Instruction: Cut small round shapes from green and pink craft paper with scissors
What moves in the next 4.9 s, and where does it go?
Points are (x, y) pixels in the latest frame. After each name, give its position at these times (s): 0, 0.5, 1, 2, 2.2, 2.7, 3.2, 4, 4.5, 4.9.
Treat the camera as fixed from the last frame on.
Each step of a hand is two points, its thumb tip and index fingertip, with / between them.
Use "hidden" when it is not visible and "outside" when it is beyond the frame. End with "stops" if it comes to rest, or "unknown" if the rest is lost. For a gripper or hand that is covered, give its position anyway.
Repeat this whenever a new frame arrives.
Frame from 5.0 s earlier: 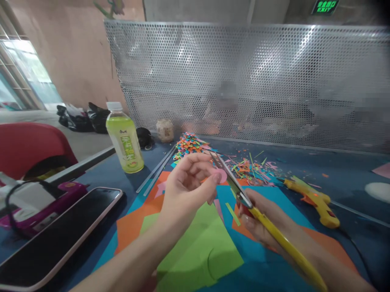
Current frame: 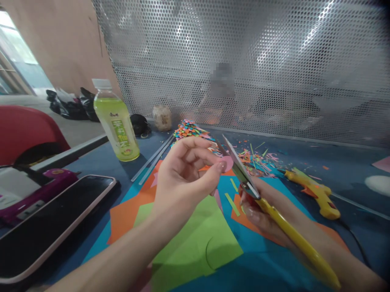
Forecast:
scissors with yellow and red handles: (255, 195) (255, 195) (255, 195) (258, 180) (262, 182) (262, 182) (258, 186) (252, 193) stops
small pink paper circle: (226, 164) (225, 163) (223, 162) (223, 155) (226, 157) (230, 161) (227, 162) (224, 162) stops
left hand: (225, 161)/(212, 148) (224, 159)/(210, 145) (223, 158)/(209, 143) (222, 162)/(210, 135) (226, 163)/(210, 134) (229, 162)/(220, 142) (225, 159)/(217, 139) (226, 161)/(213, 146) (229, 163)/(214, 149) (229, 163)/(214, 150)
right hand: (235, 209)/(239, 200) (236, 209)/(248, 207) (235, 209)/(249, 206) (239, 182)/(253, 186) (240, 189)/(252, 186) (239, 193)/(249, 189) (236, 198)/(248, 191) (232, 203)/(239, 195) (234, 205)/(247, 204) (233, 204)/(237, 194)

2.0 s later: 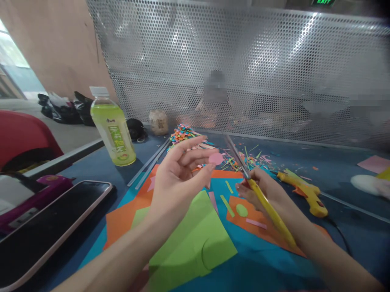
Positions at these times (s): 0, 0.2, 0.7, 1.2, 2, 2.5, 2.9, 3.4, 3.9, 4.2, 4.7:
scissors with yellow and red handles: (250, 182) (253, 183) (253, 183) (250, 188) (245, 194) stops
small pink paper circle: (216, 159) (219, 160) (222, 165) (220, 165) (217, 165) stops
left hand: (215, 165)/(204, 140) (219, 166)/(204, 139) (221, 166)/(213, 147) (217, 163)/(210, 144) (219, 164)/(206, 151) (222, 167)/(208, 153) stops
right hand: (233, 184)/(246, 188) (233, 191)/(244, 187) (232, 195)/(242, 190) (229, 200)/(241, 193) (226, 204)/(233, 197) (228, 206)/(240, 205) (227, 205)/(231, 196) unknown

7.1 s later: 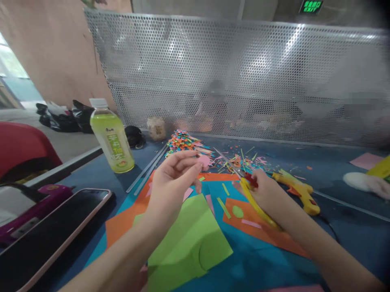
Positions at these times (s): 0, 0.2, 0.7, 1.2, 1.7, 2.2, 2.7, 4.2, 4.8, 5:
scissors with yellow and red handles: (243, 178) (248, 173) (246, 168) (244, 169) (249, 164) (248, 165) (251, 164) (260, 167) stops
small pink paper circle: (204, 161) (204, 160) (205, 164) (229, 198) (242, 207) (240, 210) (243, 202) (235, 192) stops
left hand: (204, 164)/(199, 156) (206, 162)/(198, 154) (211, 166)/(202, 159) (230, 196)/(228, 187) (242, 203)/(244, 198) (238, 205)/(242, 205) (241, 197)/(241, 196) (234, 191)/(229, 172) (232, 187)/(227, 171) (232, 188)/(228, 169)
right hand: (235, 183)/(252, 183) (241, 176)/(255, 177) (244, 172)/(253, 173) (240, 173)/(249, 171) (243, 167)/(253, 166) (241, 168)/(252, 165) (241, 169)/(256, 166) (230, 189)/(241, 184) (233, 193)/(242, 182) (232, 193)/(242, 184)

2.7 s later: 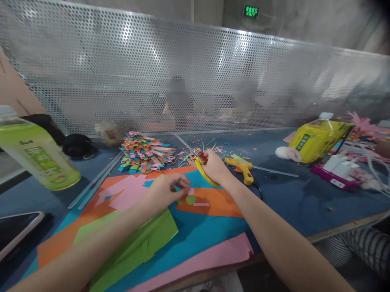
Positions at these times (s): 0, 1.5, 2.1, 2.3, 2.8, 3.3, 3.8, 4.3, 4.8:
scissors with yellow and red handles: (199, 158) (190, 160) (189, 162) (190, 162) (191, 162) (194, 166) (191, 167) (198, 161) (198, 160)
small pink paper circle: (191, 192) (170, 186) (170, 185) (170, 184) (168, 181) (168, 179) (167, 184) stops
left hand: (188, 189)/(190, 188) (166, 185)/(162, 170) (165, 182)/(163, 168) (166, 183)/(164, 167) (168, 187)/(166, 167) (165, 183)/(162, 164) (167, 185)/(159, 163) (168, 186)/(162, 167) (168, 187)/(161, 168)
right hand: (190, 164)/(203, 159) (166, 185)/(178, 178) (167, 187)/(178, 176) (166, 187)/(179, 177) (166, 185)/(180, 173) (165, 185)/(183, 173) (164, 186)/(182, 174) (169, 182)/(182, 168) (167, 181)/(181, 170)

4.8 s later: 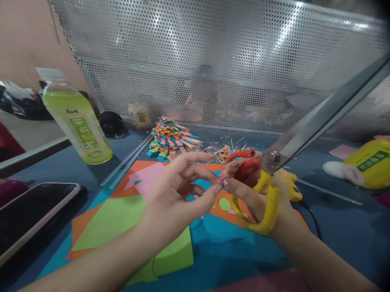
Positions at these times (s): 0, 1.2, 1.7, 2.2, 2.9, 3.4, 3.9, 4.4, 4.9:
scissors with yellow and red handles: (273, 160) (280, 158) (284, 159) (284, 160) (283, 159) (276, 160) (272, 155) (266, 156) (260, 158)
left hand: (222, 187)/(213, 160) (218, 179)/(207, 155) (217, 174)/(210, 155) (219, 182)/(213, 158) (217, 182)/(211, 160) (216, 179)/(207, 163) (218, 179)/(209, 159) (214, 174)/(205, 156) (220, 177)/(209, 160)
right hand: (220, 178)/(238, 167) (221, 178)/(240, 168) (223, 178)/(239, 171) (223, 179)/(240, 174) (224, 180)/(238, 172) (222, 182)/(242, 168) (223, 180)/(242, 167) (221, 180)/(238, 164) (218, 181)/(236, 168)

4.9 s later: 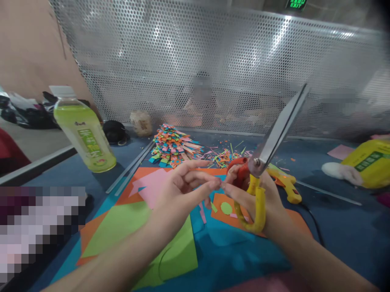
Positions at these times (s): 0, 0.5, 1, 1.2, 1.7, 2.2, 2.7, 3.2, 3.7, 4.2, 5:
scissors with yellow and red handles: (257, 164) (253, 166) (244, 170) (226, 194) (226, 195) (223, 197) (221, 200) (220, 200) (221, 200) (221, 199) (224, 198)
small pink paper circle: (221, 184) (218, 184) (208, 173) (202, 168) (198, 165) (195, 166) (193, 166) (192, 166) stops
left hand: (220, 182)/(210, 166) (218, 182)/(210, 164) (208, 171)/(192, 159) (200, 168)/(183, 160) (194, 164)/(181, 159) (193, 166)/(180, 166) (193, 166)/(180, 169) (193, 167)/(182, 172) (193, 167)/(182, 172) (193, 166)/(180, 172) (191, 165)/(178, 169)
right hand: (219, 186)/(235, 173) (218, 184)/(235, 178) (217, 190)/(229, 183) (209, 208)/(222, 198) (206, 210)/(221, 201) (203, 215)/(216, 208) (201, 224)/(213, 210) (198, 219)/(211, 211) (201, 219)/(213, 211) (205, 215)/(215, 210) (204, 208)/(213, 206)

